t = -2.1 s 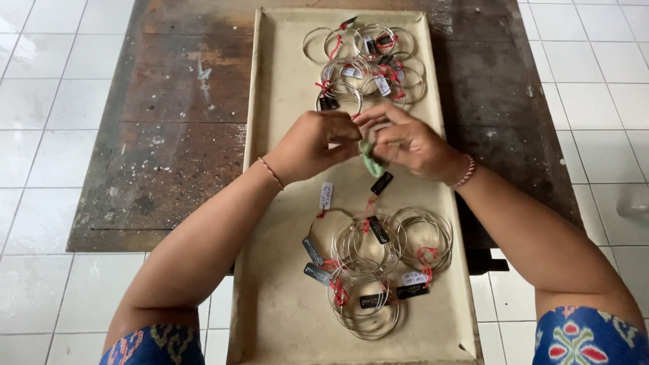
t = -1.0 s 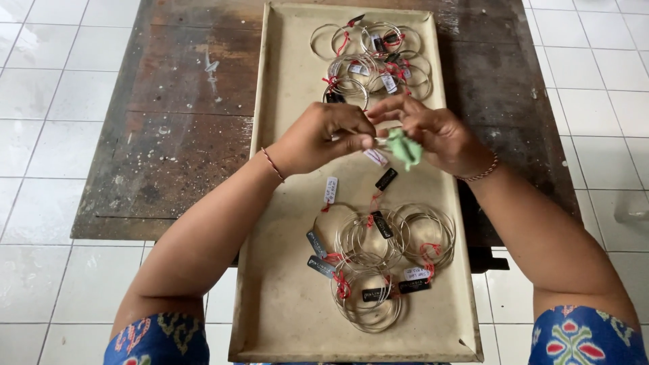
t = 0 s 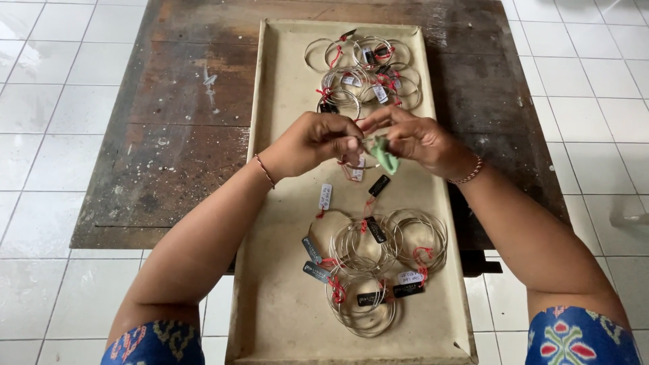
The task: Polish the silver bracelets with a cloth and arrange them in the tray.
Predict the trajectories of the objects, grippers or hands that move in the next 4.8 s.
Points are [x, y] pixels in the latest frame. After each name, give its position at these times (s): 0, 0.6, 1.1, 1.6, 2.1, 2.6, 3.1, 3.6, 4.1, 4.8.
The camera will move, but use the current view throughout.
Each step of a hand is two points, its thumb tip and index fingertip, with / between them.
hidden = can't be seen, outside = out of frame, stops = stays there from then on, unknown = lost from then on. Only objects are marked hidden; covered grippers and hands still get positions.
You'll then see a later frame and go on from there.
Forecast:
green polishing cloth: [383, 155] [377, 161] [391, 161] [390, 159] [396, 157] [397, 155] [384, 162] [380, 163] [392, 156] [375, 164]
left hand: [362, 147]/[368, 151] [363, 163]/[368, 160] [363, 156]/[369, 151] [360, 155]/[365, 160] [361, 149]/[368, 147] [363, 141]/[371, 140] [365, 153]/[367, 157] [366, 157]/[369, 158] [362, 141]/[366, 146] [366, 155]/[368, 153]
right hand: [386, 146]/[389, 162] [380, 153]/[382, 167] [393, 148]/[395, 163] [389, 151]/[391, 166] [399, 143]/[398, 162] [398, 144]/[399, 161] [392, 151]/[393, 166] [390, 149]/[391, 163] [394, 146]/[393, 161] [383, 155]/[386, 167]

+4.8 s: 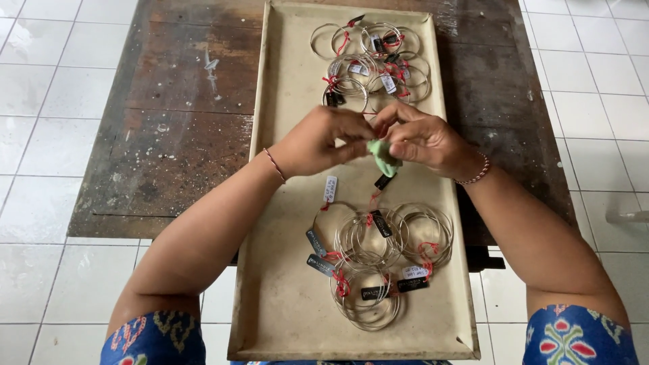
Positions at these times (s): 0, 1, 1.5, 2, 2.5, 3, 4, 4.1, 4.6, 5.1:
green polishing cloth: [382, 156] [396, 146] [395, 147] [380, 155] [378, 151] [380, 151] [385, 150] [381, 149] [410, 133] [401, 135]
silver bracelet with red string and tags: [370, 143] [376, 137] [376, 138] [372, 139] [367, 134] [372, 135] [373, 138] [368, 137] [385, 136] [379, 133]
left hand: [374, 147]/[376, 145] [366, 127]/[369, 133] [366, 126]/[368, 133] [369, 141]/[372, 140] [369, 138]/[369, 136] [369, 131]/[371, 134] [370, 139]/[369, 139] [371, 141]/[372, 142] [371, 133]/[373, 142] [368, 124]/[371, 129]
right hand: [391, 147]/[393, 160] [398, 136]/[396, 151] [398, 135]/[396, 149] [386, 145]/[390, 157] [386, 141]/[389, 155] [389, 143]/[390, 154] [391, 137]/[389, 152] [389, 138]/[385, 152] [415, 122]/[406, 141] [408, 127]/[400, 140]

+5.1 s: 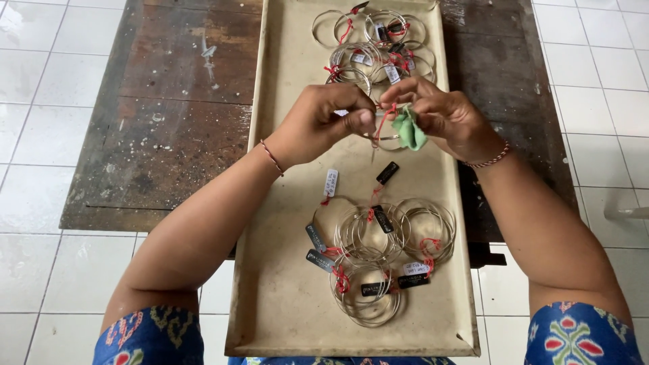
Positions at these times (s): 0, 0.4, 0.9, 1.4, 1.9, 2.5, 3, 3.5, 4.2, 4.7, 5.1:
green polishing cloth: [409, 129] [396, 142] [395, 133] [391, 141] [391, 144] [403, 140] [393, 139] [401, 139] [387, 151] [392, 153] [382, 173]
silver bracelet with red string and tags: [386, 127] [381, 129] [383, 126] [380, 129] [380, 135] [385, 139] [381, 130] [382, 133] [374, 137] [377, 142] [377, 155]
left hand: [376, 117]/[378, 122] [377, 121]/[377, 125] [375, 117]/[374, 122] [375, 122]/[374, 126] [378, 125]/[372, 130] [375, 132]/[379, 134] [375, 126]/[381, 123] [376, 126]/[366, 137] [376, 139]/[368, 143] [373, 147]/[370, 155] [368, 170]/[366, 171]
right hand: [416, 121]/[407, 134] [402, 128]/[396, 139] [398, 132]/[395, 137] [398, 134]/[394, 141] [399, 135]/[394, 142] [412, 136]/[408, 131] [402, 132]/[400, 142] [407, 132]/[402, 134] [397, 145]/[393, 149] [397, 149]/[396, 153] [392, 172]/[393, 175]

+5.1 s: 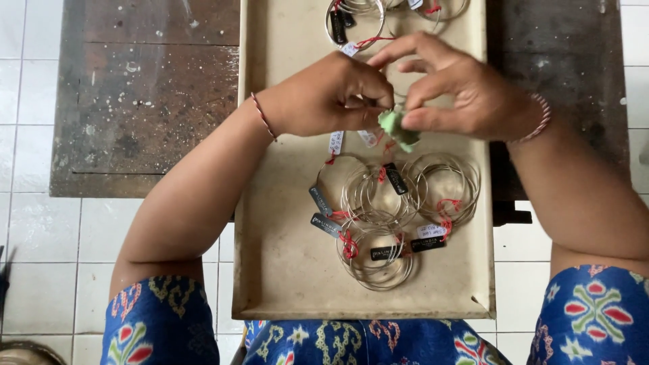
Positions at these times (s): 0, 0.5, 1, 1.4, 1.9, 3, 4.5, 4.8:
green polishing cloth: [399, 128] [392, 212] [407, 248] [391, 247] [401, 245] [400, 237] [390, 112] [397, 157]
silver bracelet with red string and tags: [393, 105] [380, 190] [392, 212] [393, 211] [392, 211] [390, 210] [378, 98] [386, 138]
left hand: [382, 124]/[379, 126] [369, 208]/[372, 211] [382, 237]/[384, 235] [378, 237]/[383, 231] [375, 233]/[381, 228] [375, 227]/[380, 223] [379, 108]/[378, 105] [377, 140]/[383, 136]
right hand: [410, 126]/[411, 130] [405, 213]/[406, 211] [423, 241]/[415, 243] [409, 244]/[405, 242] [414, 240]/[408, 236] [413, 235]/[406, 228] [405, 114]/[407, 111] [396, 151]/[407, 150]

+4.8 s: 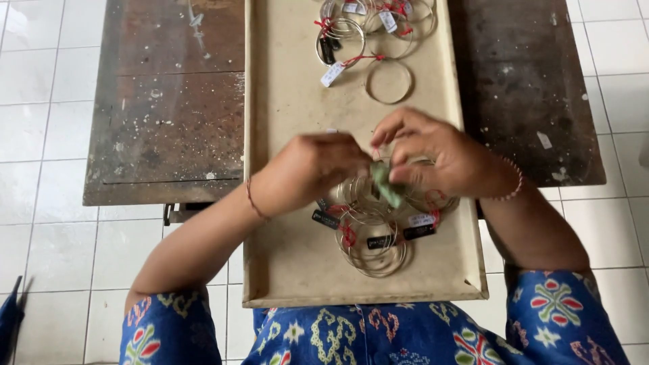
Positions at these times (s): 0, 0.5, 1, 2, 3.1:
green polishing cloth: [386, 182] [387, 130] [387, 121] [391, 151] [400, 137]
silver bracelet with red string and tags: [375, 165] [371, 119] [368, 104] [378, 138] [383, 131]
left hand: [367, 167]/[372, 163] [367, 123]/[369, 122] [361, 100]/[365, 106] [376, 142]/[376, 139] [376, 127]/[377, 130]
right hand: [385, 177]/[395, 175] [385, 122]/[390, 130] [387, 114]/[390, 125] [388, 143]/[398, 148] [404, 126]/[406, 138]

